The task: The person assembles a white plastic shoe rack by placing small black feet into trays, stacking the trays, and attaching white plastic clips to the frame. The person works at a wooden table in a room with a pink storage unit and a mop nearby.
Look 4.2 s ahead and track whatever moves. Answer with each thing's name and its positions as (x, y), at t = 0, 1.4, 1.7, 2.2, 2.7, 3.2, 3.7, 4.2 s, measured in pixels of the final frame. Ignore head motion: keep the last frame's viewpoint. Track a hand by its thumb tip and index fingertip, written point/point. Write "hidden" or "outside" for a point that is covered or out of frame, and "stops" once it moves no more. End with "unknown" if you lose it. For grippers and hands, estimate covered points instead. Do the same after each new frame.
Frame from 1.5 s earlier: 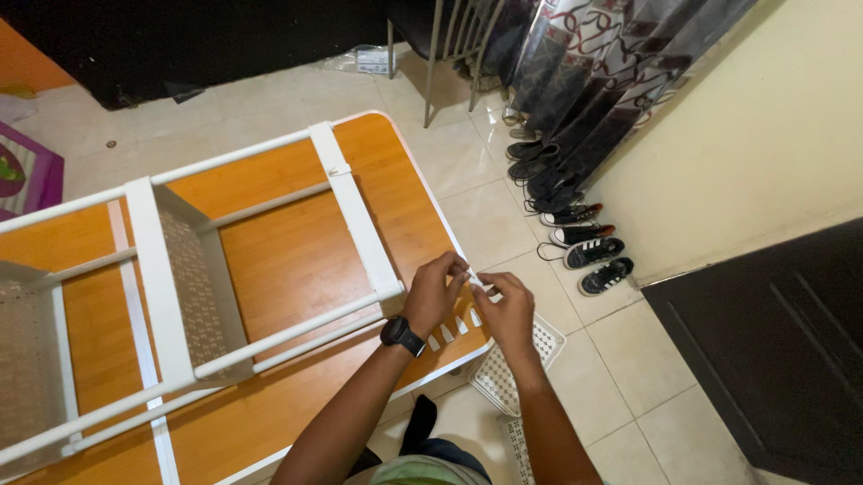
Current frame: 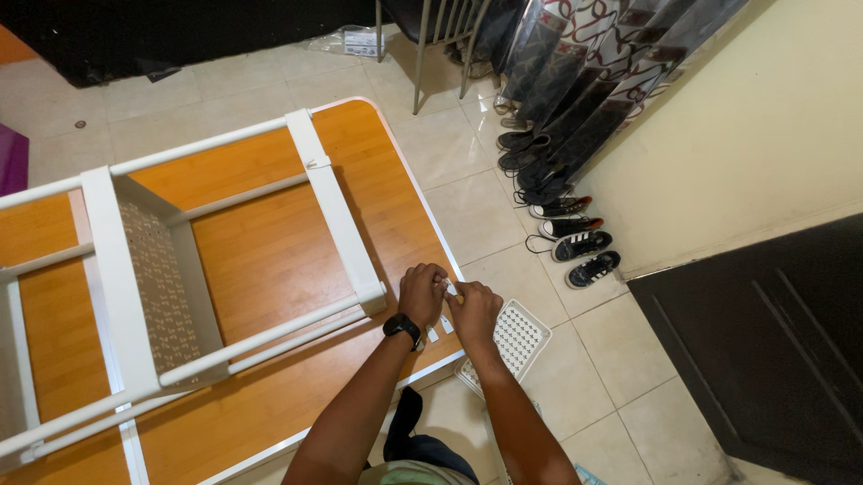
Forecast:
small white plastic clip: (318, 163) (318, 163) (318, 163) (332, 153) (339, 149) (354, 151) (371, 153) (447, 207)
left hand: (443, 284)/(443, 277) (334, 187)/(317, 162) (352, 191)/(331, 153) (357, 185)/(339, 148) (356, 184)/(343, 149) (360, 185)/(344, 151) (368, 172)/(358, 147) (443, 214)/(447, 203)
right hand: (447, 294)/(457, 285) (379, 173)/(382, 166) (363, 163)/(373, 158) (359, 152)/(358, 169) (366, 150)/(363, 172) (380, 147)/(372, 162) (395, 150)/(389, 162) (460, 218)/(463, 207)

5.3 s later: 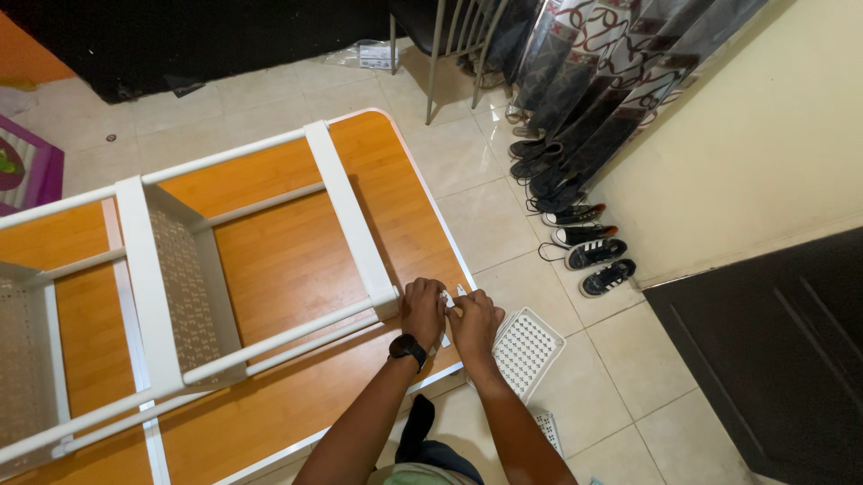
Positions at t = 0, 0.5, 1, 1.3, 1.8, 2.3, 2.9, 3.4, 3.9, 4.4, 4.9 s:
white plastic shoe rack: (162, 296) (162, 296) (162, 296) (162, 296) (128, 308) (92, 319) (58, 322) stops
small white plastic clip: (446, 299) (446, 298) (446, 296) (442, 298) (434, 301) (425, 304) stops
left hand: (441, 298)/(442, 290) (441, 299)/(440, 289) (443, 298)/(443, 282) (434, 329)/(431, 312) (321, 330)/(317, 310) (291, 348)/(288, 334) (339, 296)/(319, 264) (344, 286)/(323, 260) stops
right hand: (448, 311)/(454, 301) (447, 310)/(454, 299) (450, 300)/(456, 288) (438, 281)/(436, 272) (416, 284)/(413, 277) (392, 303)/(389, 297) (380, 311)/(376, 300) (371, 314)/(369, 302) (368, 316)/(365, 301) (371, 327)/(371, 302) (362, 323)/(357, 300)

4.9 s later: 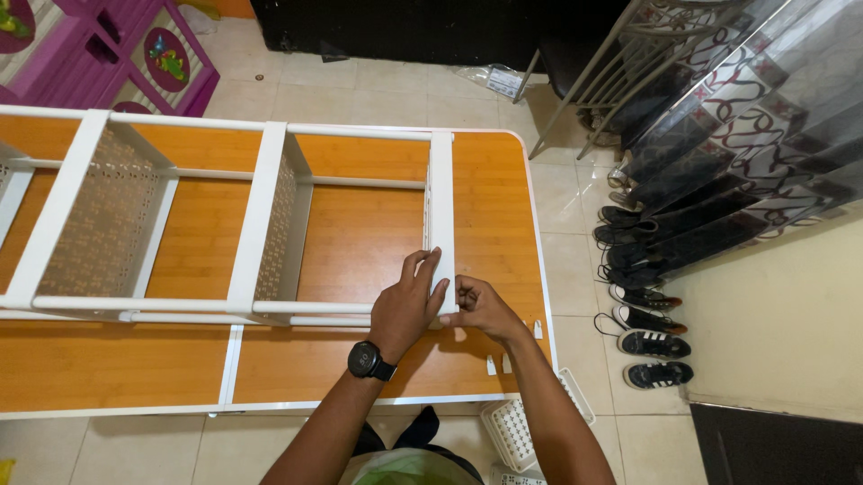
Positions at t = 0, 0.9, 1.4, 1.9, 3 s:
left hand: (445, 284)/(435, 252) (445, 285)/(436, 254) (442, 283)/(433, 253) (443, 284)/(434, 254) (426, 315)/(414, 287)
right hand: (443, 323)/(445, 299) (437, 320)/(433, 300) (455, 322)/(454, 306) (456, 324)/(464, 318) (494, 322)/(492, 317)

